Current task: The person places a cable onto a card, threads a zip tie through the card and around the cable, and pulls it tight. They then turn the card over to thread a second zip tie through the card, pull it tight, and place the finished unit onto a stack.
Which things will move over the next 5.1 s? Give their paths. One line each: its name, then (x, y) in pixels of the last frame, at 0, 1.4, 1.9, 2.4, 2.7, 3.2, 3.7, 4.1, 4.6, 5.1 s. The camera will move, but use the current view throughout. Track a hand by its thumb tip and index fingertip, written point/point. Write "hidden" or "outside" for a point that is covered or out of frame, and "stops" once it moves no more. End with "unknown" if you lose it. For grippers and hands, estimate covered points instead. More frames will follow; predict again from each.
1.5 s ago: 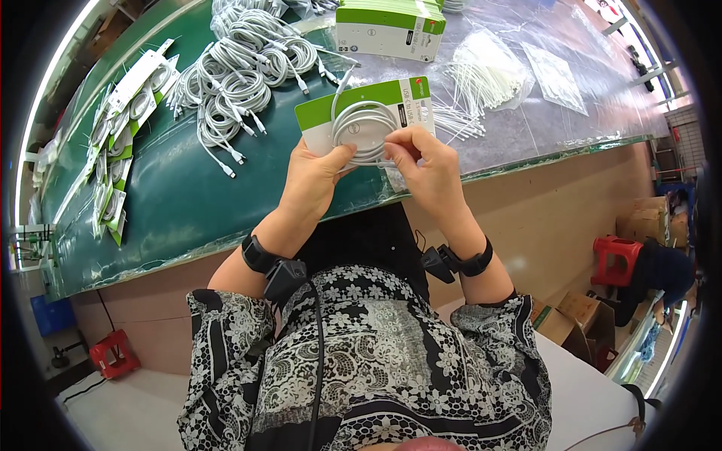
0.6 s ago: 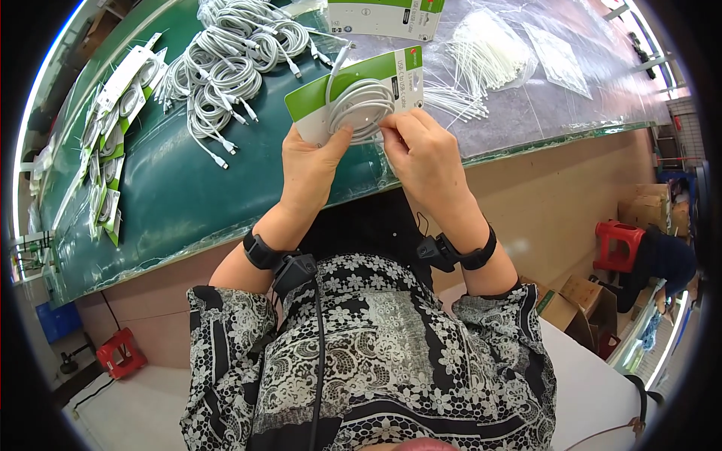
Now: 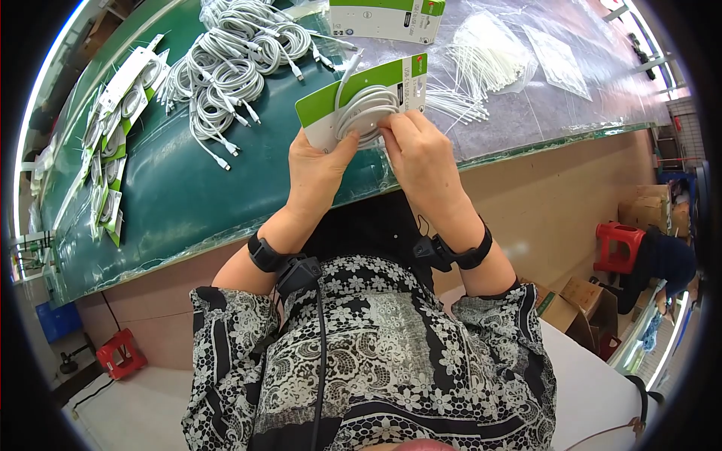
green and white packaging card: (363, 104) (367, 77) (362, 87) (364, 107) (367, 105) (360, 104) (362, 103) (367, 104) (363, 105) (360, 104)
coiled white USB cable: (367, 114) (347, 89) (363, 99) (369, 120) (371, 118) (367, 116) (368, 115) (371, 116) (370, 115) (364, 115)
white zip tie: hidden (373, 138) (382, 120) (386, 122) (388, 124) (380, 126) hidden hidden hidden hidden
left hand: (355, 133)/(346, 112) (341, 107)/(345, 97) (352, 120)/(344, 101) (360, 137)/(350, 117) (363, 134)/(351, 114) (357, 132)/(343, 114) (358, 132)/(344, 115) (365, 135)/(350, 118) stops
right hand: (386, 131)/(386, 124) (378, 172)/(363, 162) (388, 127)/(384, 118) (390, 120)/(389, 116) (391, 128)/(393, 122) (389, 132)/(391, 128) (389, 130)/(391, 126) (387, 129)/(389, 126) (391, 137)/(386, 129) (388, 128)/(389, 128)

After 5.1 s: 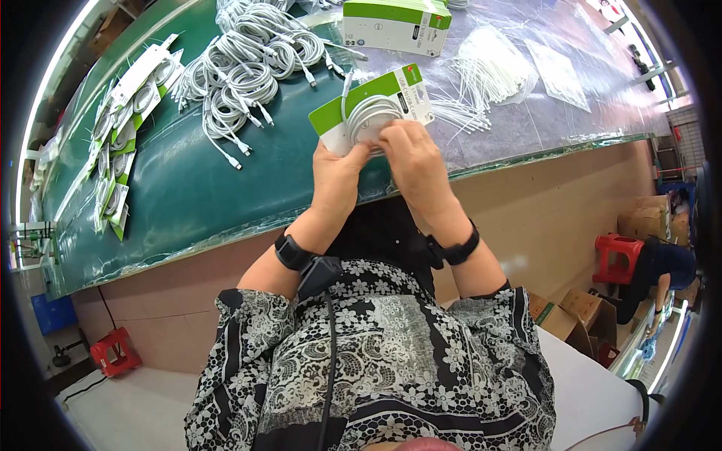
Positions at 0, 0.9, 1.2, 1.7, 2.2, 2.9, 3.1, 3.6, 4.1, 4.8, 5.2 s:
green and white packaging card: (371, 112) (368, 106) (368, 104) (367, 104) (367, 107) (374, 113) (375, 115) (377, 119) (383, 127) (406, 112) (386, 99)
coiled white USB cable: (375, 122) (373, 119) (371, 119) (369, 118) (373, 123) (380, 128) (380, 129) (380, 130) (359, 136) (382, 115) (365, 107)
left hand: (370, 140)/(361, 121) (365, 152)/(355, 122) (359, 143)/(351, 116) (360, 142)/(352, 117) (363, 147)/(355, 123) (370, 153)/(363, 133) (370, 152)/(361, 133) (370, 156)/(358, 134) (344, 159)/(349, 136) (363, 137)/(370, 119) (348, 130)/(354, 107)
right hand: (397, 134)/(399, 134) (403, 156)/(402, 141) (407, 156)/(402, 137) (410, 153)/(405, 140) (409, 154)/(403, 141) (402, 153)/(404, 139) (401, 147)/(401, 137) (396, 147)/(397, 136) (394, 159)/(396, 130) (408, 145)/(429, 111) (381, 139)/(382, 114)

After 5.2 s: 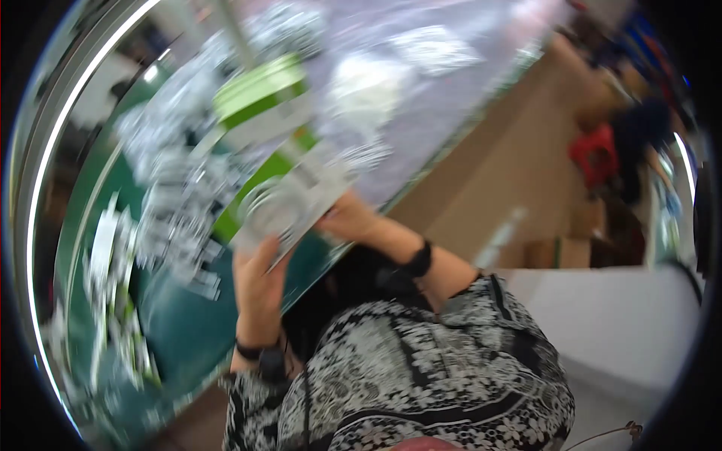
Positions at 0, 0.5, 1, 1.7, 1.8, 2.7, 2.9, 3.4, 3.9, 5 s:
green and white packaging card: (283, 194) (265, 207) (263, 210) (282, 239) (288, 235) (267, 222) (265, 227) (252, 221) (263, 217) (282, 209)
coiled white USB cable: (272, 211) (260, 216) (258, 219) (290, 244) (298, 241) (276, 216) (273, 222) (260, 211) (265, 210) (286, 203)
left hand: (268, 238)/(265, 214) (249, 235)/(248, 217) (247, 237)/(249, 220) (255, 249)/(266, 237) (269, 248)/(278, 237) (263, 234)/(268, 223) (261, 237)/(267, 227) (252, 235)/(251, 222) (259, 230)/(254, 216) (270, 227)/(263, 218)
right hand: (301, 224)/(290, 204) (293, 224)/(276, 208) (292, 213)/(273, 202) (284, 201)/(279, 207) (280, 208)/(277, 210) (285, 241)/(269, 235) (286, 243)/(268, 237) (277, 233)/(259, 234) (281, 223)/(267, 223) (372, 165)/(370, 164)

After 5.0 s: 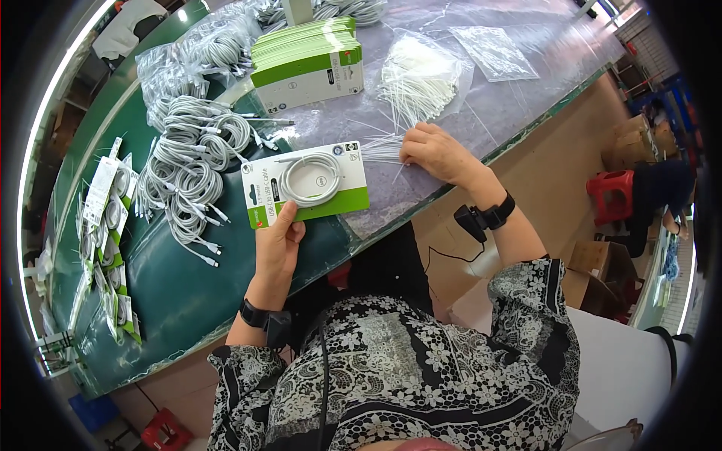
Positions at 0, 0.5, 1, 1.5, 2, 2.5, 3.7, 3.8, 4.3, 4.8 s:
green and white packaging card: (306, 185) (313, 177) (289, 146) (233, 169) (280, 158) (306, 156) (303, 180) (299, 179) (332, 247) (340, 264)
coiled white USB cable: (311, 179) (313, 173) (276, 159) (269, 161) (263, 163) (304, 153) (315, 184) (312, 183) hidden hidden
white zip tie: hidden hidden hidden hidden hidden (271, 125) hidden hidden (335, 192) (348, 190)
white zip tie: (399, 166) (423, 121) (326, 199) (267, 217) (254, 213) hidden (322, 227) (320, 224) hidden hidden
left hand: (289, 203)/(282, 190) (290, 197)/(289, 186) (266, 185)/(279, 176) (240, 203)/(250, 192) (258, 196)/(269, 183) (283, 189)/(290, 170) (290, 212)/(281, 187) (290, 213)/(282, 187) (321, 263)/(305, 242) (320, 274)/(309, 252)
right hand: (411, 159)/(409, 157) (427, 115)/(426, 116) (349, 199)/(345, 196) (301, 214)/(296, 212) (294, 212)/(286, 203) (328, 187)/(324, 166) (344, 228)/(329, 228) (343, 231)/(325, 234) (343, 226)/(339, 207) (336, 245)/(331, 215)

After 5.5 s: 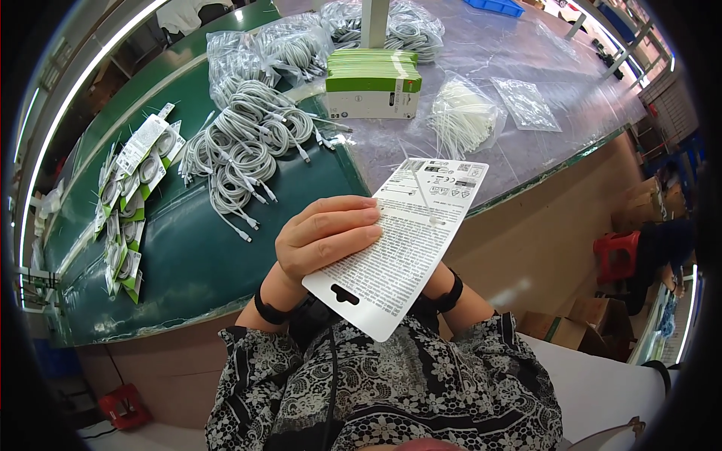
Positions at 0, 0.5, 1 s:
green and white packaging card: (400, 242) (397, 245) (368, 210)
left hand: (379, 253)/(380, 227) (375, 252)/(376, 227) (362, 229)/(359, 212)
right hand: (366, 242)/(363, 217) (360, 248)/(355, 225) (380, 259)/(382, 255)

